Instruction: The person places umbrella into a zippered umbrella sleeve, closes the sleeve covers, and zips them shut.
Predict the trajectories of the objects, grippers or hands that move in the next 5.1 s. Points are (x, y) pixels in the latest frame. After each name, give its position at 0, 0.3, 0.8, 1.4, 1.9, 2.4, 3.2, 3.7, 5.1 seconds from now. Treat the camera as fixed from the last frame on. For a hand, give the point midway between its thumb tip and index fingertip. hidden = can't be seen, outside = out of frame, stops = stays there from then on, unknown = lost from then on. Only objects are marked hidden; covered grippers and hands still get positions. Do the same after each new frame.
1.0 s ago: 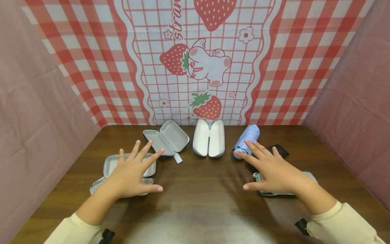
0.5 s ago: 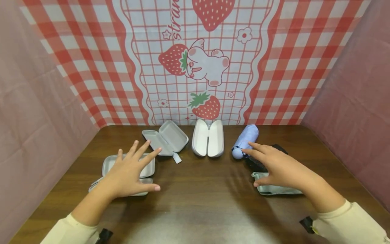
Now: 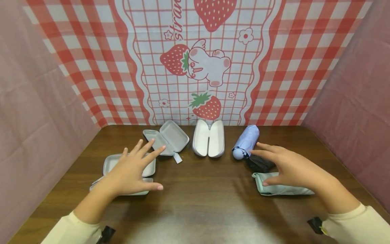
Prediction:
mint green zippered case: (125, 174) (125, 174) (125, 174) (125, 174) (125, 174) (125, 174) (125, 174) (125, 176) (133, 179)
mint green folded umbrella: (283, 185) (283, 185) (283, 185) (283, 185) (283, 185) (283, 185) (282, 185) (281, 184) (269, 184)
left hand: (169, 165) (171, 166) (166, 164) (155, 165) (140, 164) (123, 162) (103, 175) (102, 178) (111, 182)
right hand: (259, 167) (265, 169) (274, 173) (282, 176) (283, 178) (278, 182) (276, 185) (276, 183) (261, 181)

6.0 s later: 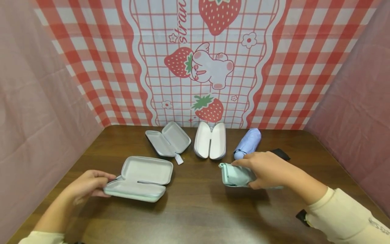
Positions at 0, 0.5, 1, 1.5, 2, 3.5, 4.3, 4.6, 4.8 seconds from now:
mint green zippered case: (141, 180) (149, 181) (165, 186) (179, 186) (184, 184) (186, 187) stops
mint green folded umbrella: (250, 177) (250, 176) (247, 174) (241, 172) (234, 171) (199, 171) (198, 178) stops
left hand: (117, 181) (125, 180) (141, 180) (154, 178) (160, 176) (164, 173) (165, 172) (165, 170) (165, 169)
right hand: (244, 176) (243, 175) (240, 172) (233, 170) (226, 168) (195, 167) (195, 175) (194, 174) (198, 172)

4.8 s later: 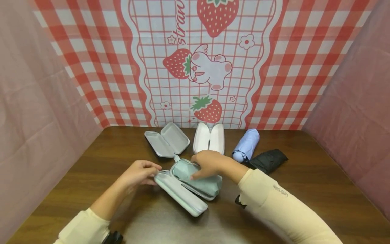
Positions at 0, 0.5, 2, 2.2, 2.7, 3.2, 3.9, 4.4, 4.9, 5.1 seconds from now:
mint green zippered case: (188, 187) (188, 188) (184, 186) (184, 185) (181, 182) (176, 180) (176, 180) (177, 180) (182, 185) (183, 185)
mint green folded umbrella: (196, 178) (195, 179) (195, 181) (194, 181) (192, 182) (187, 184) (184, 185) (181, 186) (184, 191) (184, 191)
left hand: (164, 170) (167, 172) (166, 172) (166, 170) (167, 168) (168, 163) (167, 164) (174, 165) (182, 180) (183, 183)
right hand: (196, 172) (202, 177) (205, 175) (204, 176) (206, 179) (206, 182) (206, 170) (211, 176) (214, 166) (213, 166)

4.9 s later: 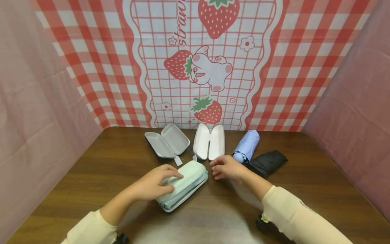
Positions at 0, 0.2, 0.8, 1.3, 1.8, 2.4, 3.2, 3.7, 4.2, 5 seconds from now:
mint green zippered case: (183, 185) (184, 185) (184, 186) (186, 185) (184, 185) (184, 185) (187, 183) (188, 179) stops
left hand: (182, 181) (184, 184) (188, 189) (189, 192) (179, 194) (178, 183) (176, 181) (178, 179) (177, 182) (178, 168)
right hand: (215, 167) (213, 166) (209, 169) (206, 170) (206, 171) (209, 175) (210, 163) (206, 166) (205, 174) (206, 178)

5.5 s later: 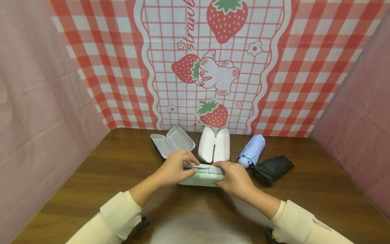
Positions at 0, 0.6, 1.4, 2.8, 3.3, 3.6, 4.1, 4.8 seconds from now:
mint green zippered case: (201, 176) (204, 175) (202, 175) (206, 175) (207, 180) (208, 183) (208, 180) (207, 180)
left hand: (202, 167) (212, 168) (207, 167) (182, 162) (182, 162) (183, 169) (184, 169) (182, 173)
right hand: (218, 174) (218, 173) (218, 173) (224, 174) (226, 177) (226, 178) (221, 176) (214, 177)

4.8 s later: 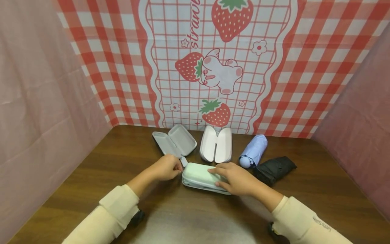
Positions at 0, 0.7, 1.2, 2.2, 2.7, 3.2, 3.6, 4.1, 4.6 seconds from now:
mint green zippered case: (209, 179) (209, 179) (208, 180) (209, 179) (207, 183) (205, 184) (203, 184) (202, 188) (202, 188)
left hand: (184, 171) (183, 182) (183, 180) (192, 183) (191, 176) (190, 170) (191, 176) (188, 187) (183, 186)
right hand: (216, 176) (215, 177) (214, 177) (213, 177) (213, 183) (208, 182) (206, 183) (206, 187) (208, 188)

